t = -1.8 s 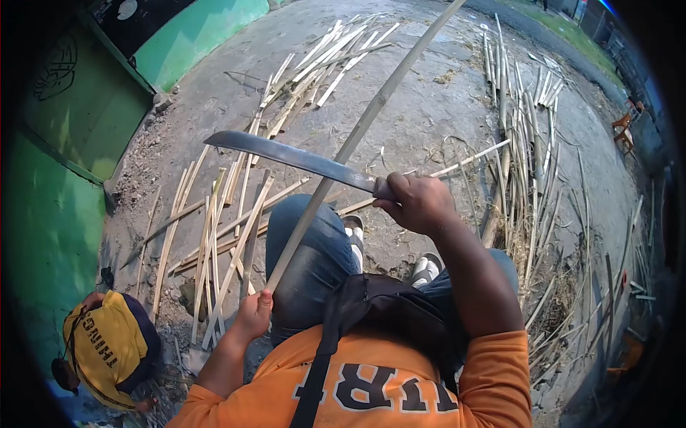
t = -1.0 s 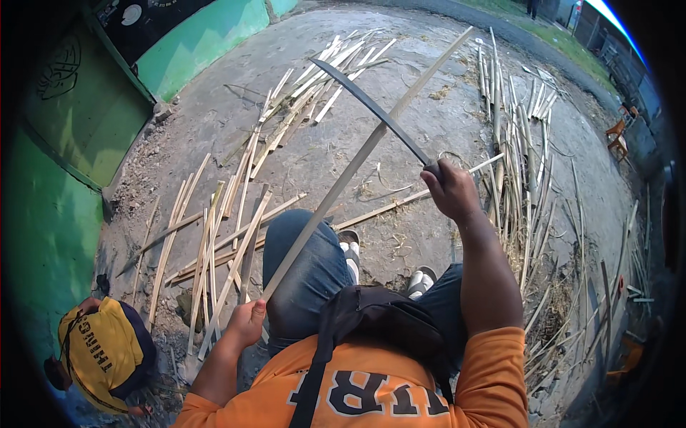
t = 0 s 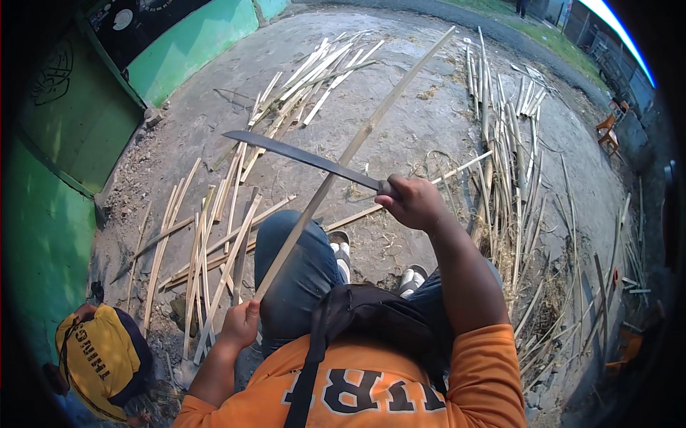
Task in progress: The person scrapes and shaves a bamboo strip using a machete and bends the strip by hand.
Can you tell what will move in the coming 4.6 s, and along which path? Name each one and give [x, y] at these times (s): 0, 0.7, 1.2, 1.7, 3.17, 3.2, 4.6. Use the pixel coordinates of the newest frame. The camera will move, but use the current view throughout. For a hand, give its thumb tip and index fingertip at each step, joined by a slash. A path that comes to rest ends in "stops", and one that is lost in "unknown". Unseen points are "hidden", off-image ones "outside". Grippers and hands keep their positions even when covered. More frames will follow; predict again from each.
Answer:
steel machete: [311, 159] [336, 133] [324, 149] [312, 160] [271, 237] [271, 235] [280, 195]
long bamboo strip: [346, 158] [347, 151] [345, 165] [339, 182] [335, 166] [334, 167] [341, 149]
right hand: [378, 198]/[395, 191] [384, 187]/[401, 184] [376, 197]/[392, 191] [368, 203]/[388, 200] [346, 246]/[362, 226] [344, 247]/[359, 227] [358, 215]/[370, 210]

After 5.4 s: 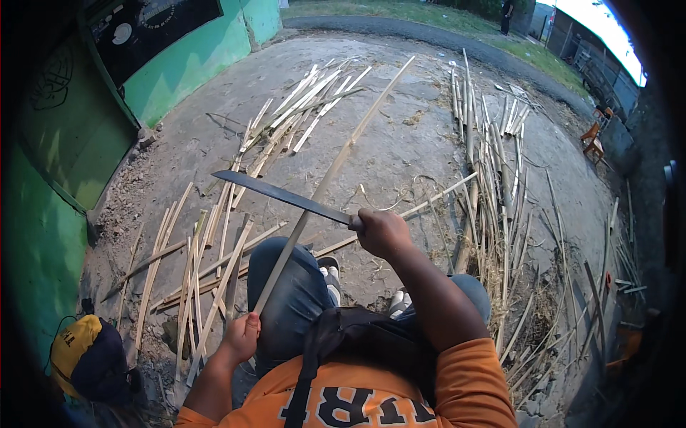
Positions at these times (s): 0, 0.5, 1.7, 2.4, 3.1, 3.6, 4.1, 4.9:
steel machete: [287, 197] [298, 181] [260, 265] [288, 194] [296, 169] [297, 193] [293, 199] [260, 282]
long bamboo strip: [326, 181] [326, 185] [325, 188] [322, 189] [324, 187] [325, 193] [325, 200] [331, 195]
left hand: [254, 309]/[258, 330] [258, 314]/[259, 330] [260, 314]/[261, 328] [261, 312]/[261, 325] [255, 312]/[258, 331] [260, 311]/[258, 326] [263, 314]/[257, 327] [266, 316]/[260, 325]
right hand: [356, 221]/[363, 222] [362, 213]/[372, 214] [335, 253]/[343, 248] [359, 219]/[367, 220] [369, 212]/[377, 211] [363, 219]/[372, 221] [359, 220]/[368, 224] [332, 266]/[337, 261]

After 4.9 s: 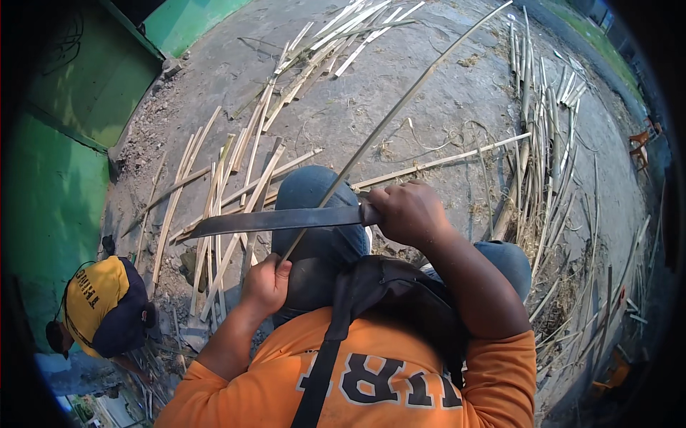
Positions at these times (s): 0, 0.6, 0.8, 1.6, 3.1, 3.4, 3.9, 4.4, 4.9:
steel machete: [287, 219] [299, 174] [293, 172] [351, 104] [603, 114] [559, 95] [554, 62] [498, 59] [408, 78]
long bamboo strip: [383, 125] [378, 122] [374, 119] [376, 121] [518, 65] [534, 56] [557, 65] [473, 13] [266, 62]
left hand: [291, 259]/[282, 268] [289, 256]/[281, 267] [287, 256]/[280, 267] [286, 253]/[280, 264] [375, 212]/[369, 239] [426, 186]/[415, 205] [457, 190]/[439, 196] [434, 100]/[497, 6] [268, 58]/[271, 37]
right hand: [374, 209]/[381, 203] [391, 183]/[401, 182] [386, 186]/[398, 186] [426, 150]/[431, 153] [551, 123]/[561, 113] [527, 112]/[501, 116] [498, 114]/[501, 117] [471, 143]/[477, 140] [440, 180]/[445, 172]

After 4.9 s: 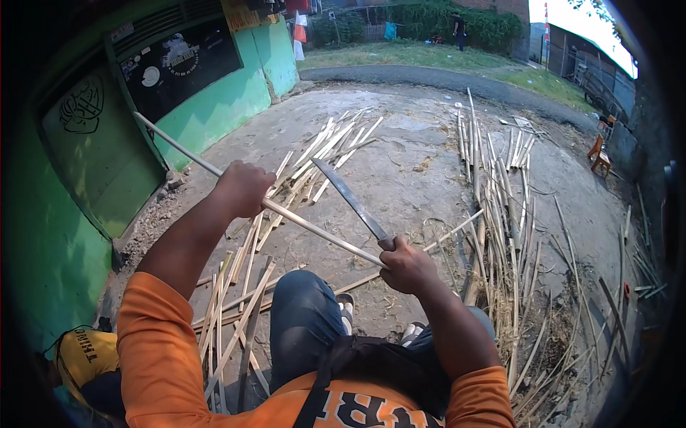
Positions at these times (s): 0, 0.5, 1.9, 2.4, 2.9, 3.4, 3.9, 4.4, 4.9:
steel machete: [353, 202] [407, 156] [313, 260] [297, 272] [300, 258] [331, 226] [332, 234] [334, 227] [348, 221]
long bamboo strip: [263, 200] [276, 281] [304, 289] [304, 297] stops
left hand: [264, 197]/[265, 182] [243, 285]/[239, 282] [283, 329]/[275, 344] [284, 332]/[275, 344] [276, 329]/[272, 343] stops
right hand: [386, 268]/[389, 261] [425, 225]/[420, 208] [376, 276]/[383, 273] [366, 274]/[372, 276] [368, 269]/[374, 271] [386, 252]/[390, 256] [389, 262]/[395, 261] [391, 252]/[394, 258] [398, 251]/[404, 255]

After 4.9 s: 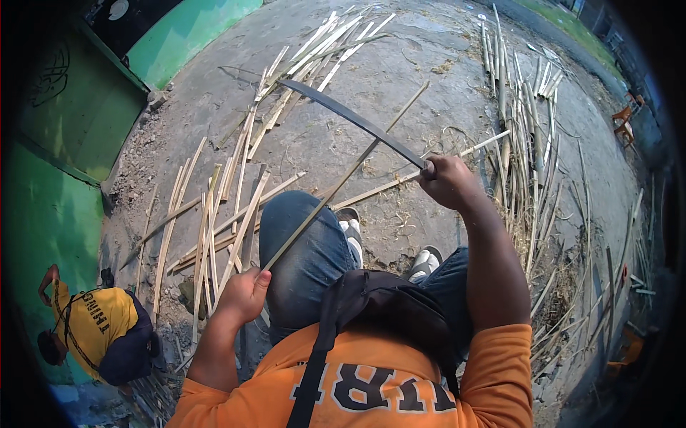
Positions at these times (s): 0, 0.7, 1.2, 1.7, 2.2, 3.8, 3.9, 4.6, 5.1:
steel machete: [359, 121] [298, 194] [313, 174] [310, 163] [304, 172] [313, 153] [308, 153] [288, 201] [305, 156]
left hand: [270, 269]/[261, 281] [272, 271]/[261, 280] [273, 271]/[261, 280] [273, 273]/[260, 281] [277, 276]/[261, 281] [283, 272]/[265, 278] stops
right hand: [427, 166]/[431, 172] [393, 194]/[396, 194] [406, 185]/[410, 187] [400, 181]/[404, 182] [397, 186]/[399, 189] [401, 179]/[404, 179] [396, 183]/[399, 183] [381, 197]/[386, 194] [399, 179]/[402, 180]

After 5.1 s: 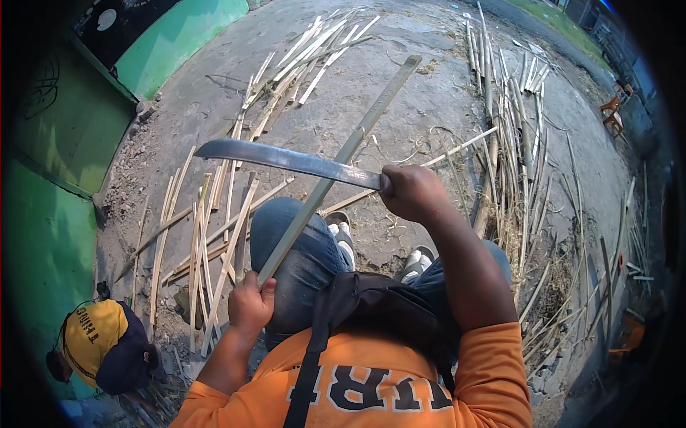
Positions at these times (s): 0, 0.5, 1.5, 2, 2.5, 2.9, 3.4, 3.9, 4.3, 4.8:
steel machete: [294, 162] [336, 111] [299, 194] [304, 173] [364, 101] [430, 79] [349, 119] [354, 116] [423, 109] [453, 59]
right hand: [386, 182]/[390, 182] [410, 161]/[413, 163] [397, 177]/[402, 177] [403, 178]/[407, 178] [427, 155]/[429, 159] [453, 147]/[457, 149] [440, 150]/[443, 151] [446, 144]/[449, 150] [456, 163]/[461, 161] [454, 144]/[461, 153]

